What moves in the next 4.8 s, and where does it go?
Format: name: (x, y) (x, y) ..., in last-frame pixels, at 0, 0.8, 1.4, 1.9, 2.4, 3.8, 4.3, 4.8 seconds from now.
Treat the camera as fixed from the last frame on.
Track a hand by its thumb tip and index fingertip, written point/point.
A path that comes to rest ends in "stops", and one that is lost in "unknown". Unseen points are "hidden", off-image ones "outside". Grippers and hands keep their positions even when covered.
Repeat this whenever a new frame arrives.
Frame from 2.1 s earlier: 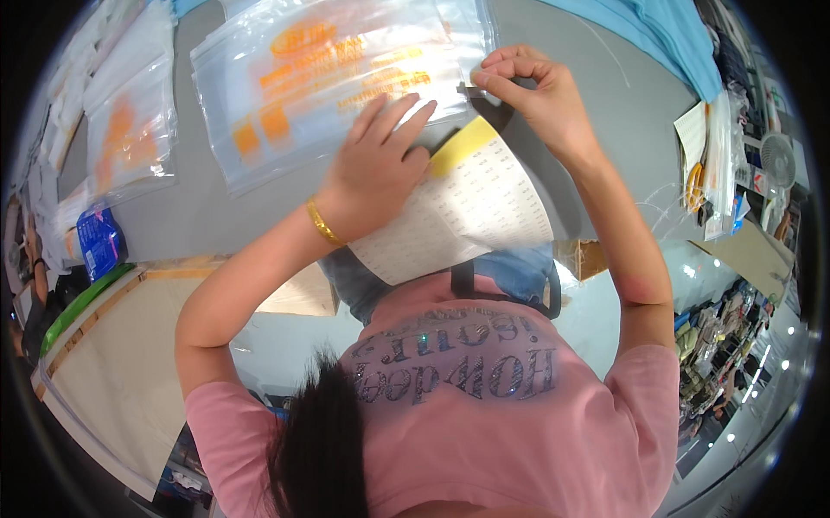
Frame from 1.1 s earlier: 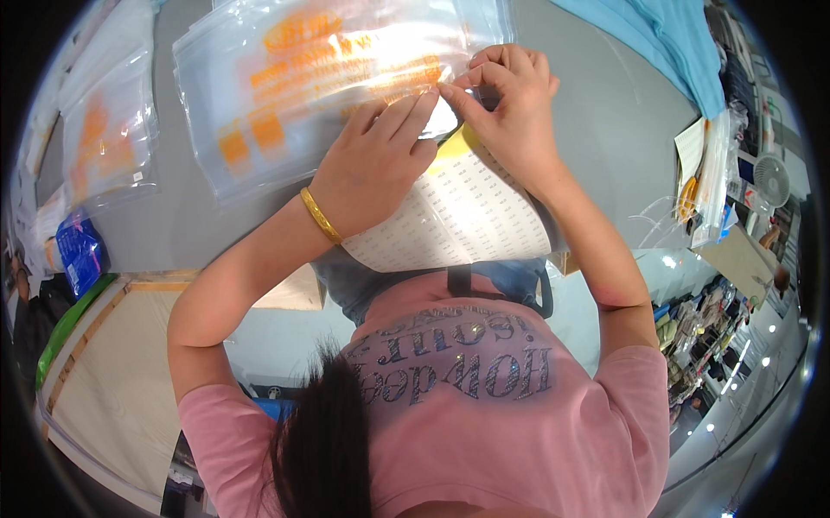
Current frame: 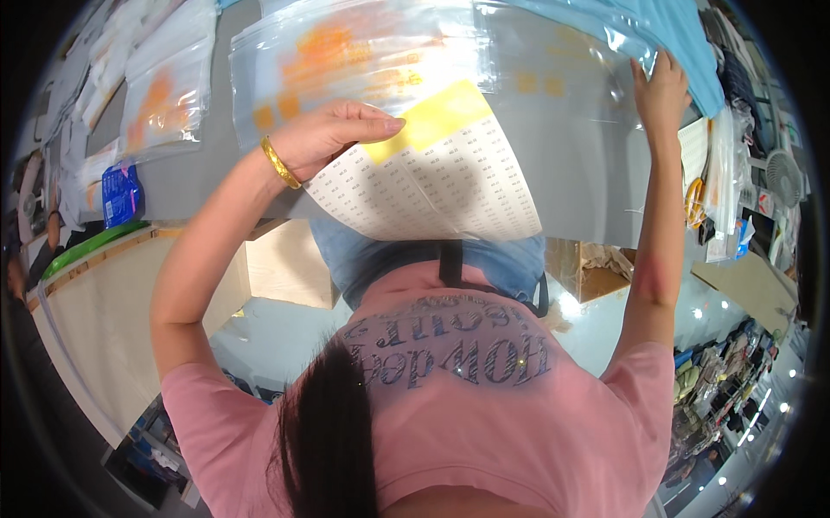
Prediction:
white and yellow label sheet: (428, 171) (440, 188) (437, 186) (435, 186) (424, 189) (460, 180) (458, 176) (441, 186)
clear bag with orange print: (571, 71) (588, 79) (588, 79) (588, 79) (588, 79) hidden hidden hidden
clear bag with orange print: (350, 67) (350, 67) (350, 67) (346, 74) (352, 69) (582, 73) stops
small white sticker: hidden (459, 73) (431, 90) hidden hidden hidden hidden hidden
small white sticker: hidden hidden hidden hidden hidden (489, 69) (460, 80) hidden
left hand: (393, 122)/(403, 139) (409, 147)/(402, 140) (404, 150)/(401, 142) (394, 166)/(395, 154) (362, 188)/(374, 196) (422, 147)/(414, 139) (425, 134)/(421, 126) (402, 165)/(399, 168)
right hand: (629, 44)/(636, 36) (471, 78)/(470, 75) (437, 94)/(445, 95) (439, 53)/(457, 57) (447, 30)/(449, 26) (505, 68)/(506, 72) (470, 83)/(480, 79) (474, 46)/(482, 41)

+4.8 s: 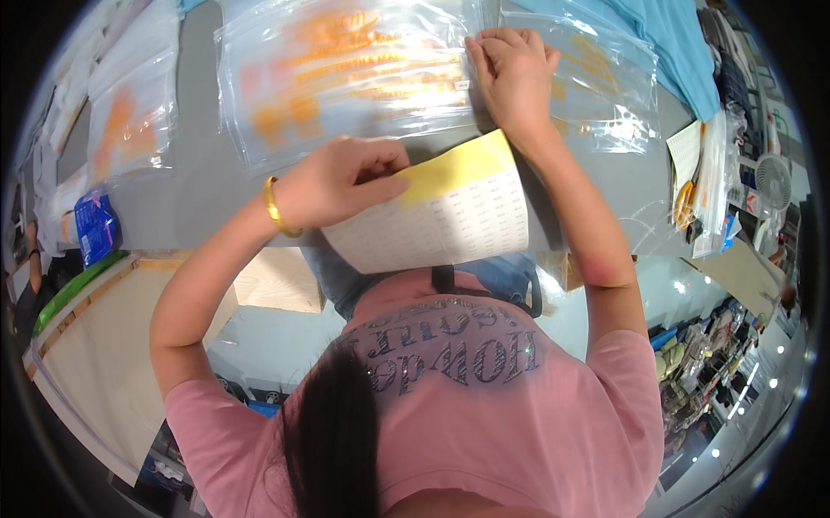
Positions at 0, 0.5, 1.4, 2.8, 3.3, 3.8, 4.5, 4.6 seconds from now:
white and yellow label sheet: (438, 210) (450, 194) (438, 231) (428, 226) (448, 207) (449, 209) (443, 216) (443, 216)
clear bag with orange print: (353, 71) (503, 53) (582, 83) stops
small white sticker: hidden hidden hidden hidden (506, 92) (460, 105) stops
left hand: (397, 189)/(392, 190) (396, 175)/(405, 180) (418, 154)/(442, 171) (434, 162)/(445, 175) (424, 155)/(423, 147) (421, 163)/(428, 150) (414, 170)/(408, 165) (415, 177)/(409, 172)
right hand: (470, 48)/(479, 43) (635, 31)/(613, 16) (450, 204)/(442, 178) (441, 196)/(440, 186) (516, 94)/(516, 92) (468, 112)/(476, 110) (476, 58)/(485, 49) (476, 57)/(486, 45)

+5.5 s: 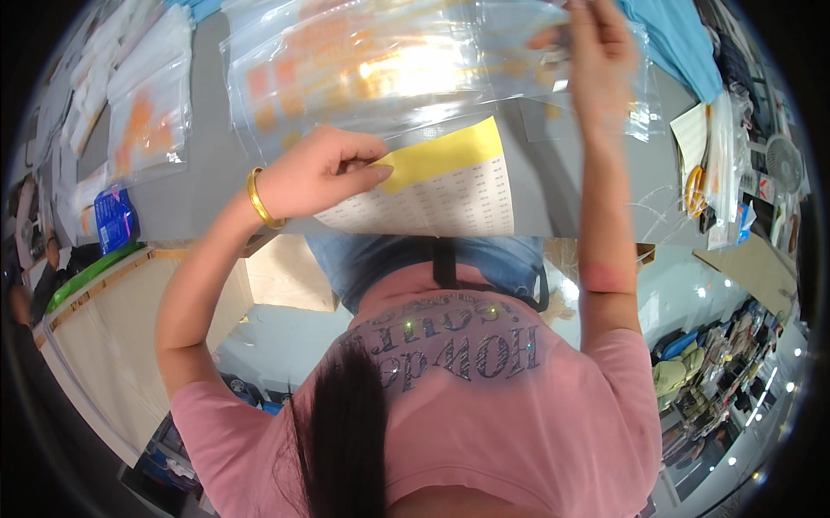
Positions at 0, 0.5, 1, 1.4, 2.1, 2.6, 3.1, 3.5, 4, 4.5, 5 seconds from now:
white and yellow label sheet: (431, 185) (430, 185) (451, 169) (435, 194) (453, 196) (457, 197) (440, 208) (456, 174) (424, 194) (440, 175) (443, 175)
clear bag with orange print: (447, 62) (572, 65) (572, 65) (572, 65) (572, 65) (572, 65) hidden hidden hidden hidden hidden
clear bag with orange print: hidden (355, 77) (355, 77) (355, 77) (355, 77) (355, 77) (438, 50) (570, 60) stops
small white sticker: hidden hidden hidden hidden hidden hidden hidden hidden hidden (478, 65) (436, 71)
left hand: (379, 176)/(364, 181) (396, 133)/(406, 148) (399, 147)/(420, 135) (411, 136)/(428, 145) (409, 153)/(415, 144) (421, 151)/(425, 143) (379, 202)/(381, 204) (395, 138)/(404, 148) (393, 145)/(406, 159) (403, 135)/(401, 127) (405, 128)/(404, 123)
right hand: (573, 14)/outside (489, 152)/(481, 113) (497, 125)/(500, 92) (438, 160)/(435, 148) (476, 97)/(479, 94) (467, 74)/(486, 73) (565, 31)/(547, 18) (562, 87)/(567, 63) (423, 164)/(428, 149) (477, 69)/(477, 74) (441, 71)/(454, 67)

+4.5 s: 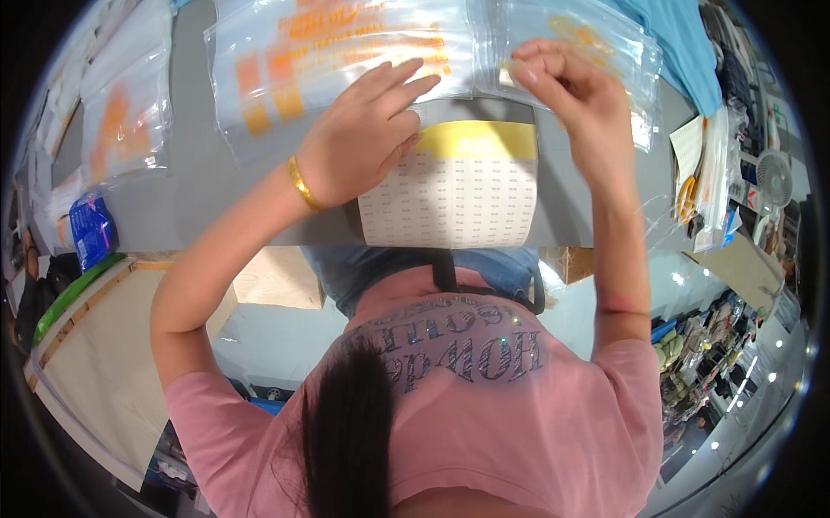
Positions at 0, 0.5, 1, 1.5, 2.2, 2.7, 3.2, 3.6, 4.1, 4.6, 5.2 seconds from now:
white and yellow label sheet: (450, 185) (451, 185) (444, 198) (442, 190) (439, 203) (471, 193) (435, 213) (440, 218) (445, 187) (443, 188) (432, 203)
clear bag with orange print: (344, 54) (344, 54) (339, 54) (332, 43) (366, 31) (586, 73) (586, 73) (586, 73) (586, 73) (586, 73) hidden
clear bag with orange print: hidden hidden hidden hidden hidden (337, 42) (337, 42) (337, 42) (337, 42) (337, 42) (455, 34)
small white sticker: (506, 76) (447, 72) hidden hidden hidden hidden hidden hidden hidden hidden hidden
small white sticker: hidden hidden hidden hidden hidden hidden hidden hidden (465, 65) (438, 79) hidden
left hand: (411, 141)/(409, 132) (411, 132)/(410, 127) (391, 171)/(382, 172) (368, 159)/(353, 156) (364, 174)/(375, 183) (399, 159)/(420, 149) (400, 170)/(422, 152) (396, 139)/(415, 173) (403, 137)/(398, 133) (404, 137)/(401, 130) (380, 190)/(384, 187)
right hand: (505, 81)/(502, 86) (453, 72)/(465, 69) (458, 33)/(473, 35) (429, 23)/(457, 26) outside (530, 117)/(530, 93) (443, 172)/(435, 150) (429, 191)/(421, 181) (482, 67)/(483, 71) (453, 66)/(468, 54) (585, 10)/(574, 10)

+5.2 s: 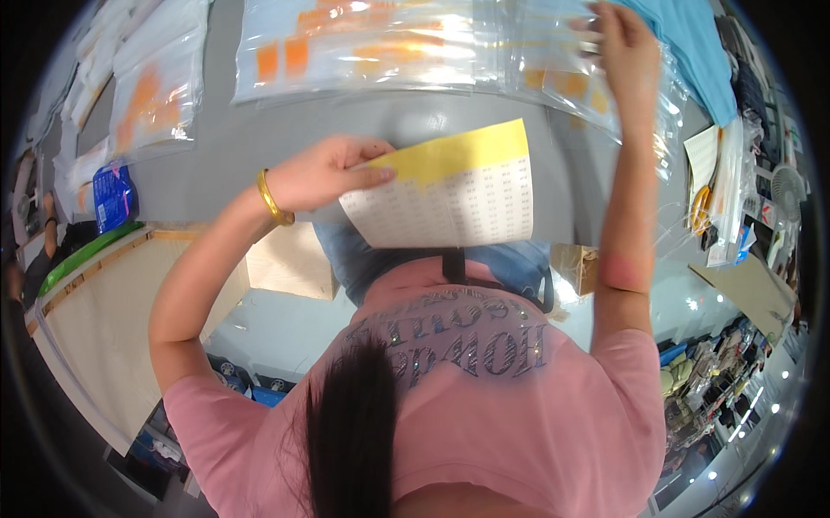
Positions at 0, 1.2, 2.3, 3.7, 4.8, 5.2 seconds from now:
white and yellow label sheet: (445, 189) (466, 184) (455, 182) (458, 181) (467, 181) (452, 193)
clear bag with orange print: (473, 32) (602, 70) (602, 70) hidden hidden hidden
clear bag with orange print: hidden (364, 39) (360, 45) (606, 74) stops
small white sticker: hidden hidden hidden (473, 119) (459, 77) hidden
left hand: (395, 171)/(400, 172) (421, 132)/(417, 127) (425, 134)/(407, 137) (417, 126)/(405, 133) (424, 121)/(425, 111) (398, 163)/(394, 174)
right hand: (596, 13)/(588, 14) (487, 55)/(491, 58) (475, 15)/(484, 7) (483, 110)/(485, 99) (466, 39)/(490, 40) (484, 0)/outside

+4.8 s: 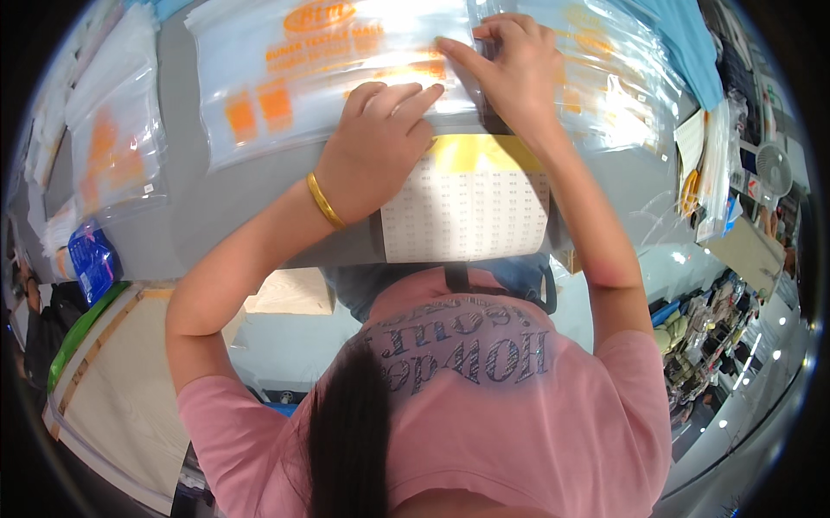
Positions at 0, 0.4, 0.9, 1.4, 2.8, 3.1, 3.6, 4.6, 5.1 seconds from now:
white and yellow label sheet: (467, 199) (455, 217) (451, 196) (451, 196) (516, 189) (479, 234) (490, 199) (500, 212) (478, 222)
clear bag with orange print: (335, 67) (335, 67) (335, 62) (332, 54) (571, 41) (592, 69) stops
left hand: (420, 144)/(419, 133) (399, 198)/(395, 208) (383, 163)/(366, 164) (377, 150)/(353, 151) (424, 152)/(440, 147) (432, 172)/(450, 149) (416, 178)/(439, 163) (423, 171)/(444, 187) (453, 131)/(468, 176)
right hand: (457, 47)/(481, 45) (483, 7)/outside (469, 1)/outside (454, 1)/outside (656, 58)/(680, 37) (463, 168)/(460, 147) (449, 176)/(449, 160) (444, 213)/(437, 196) (465, 184)/(467, 176)

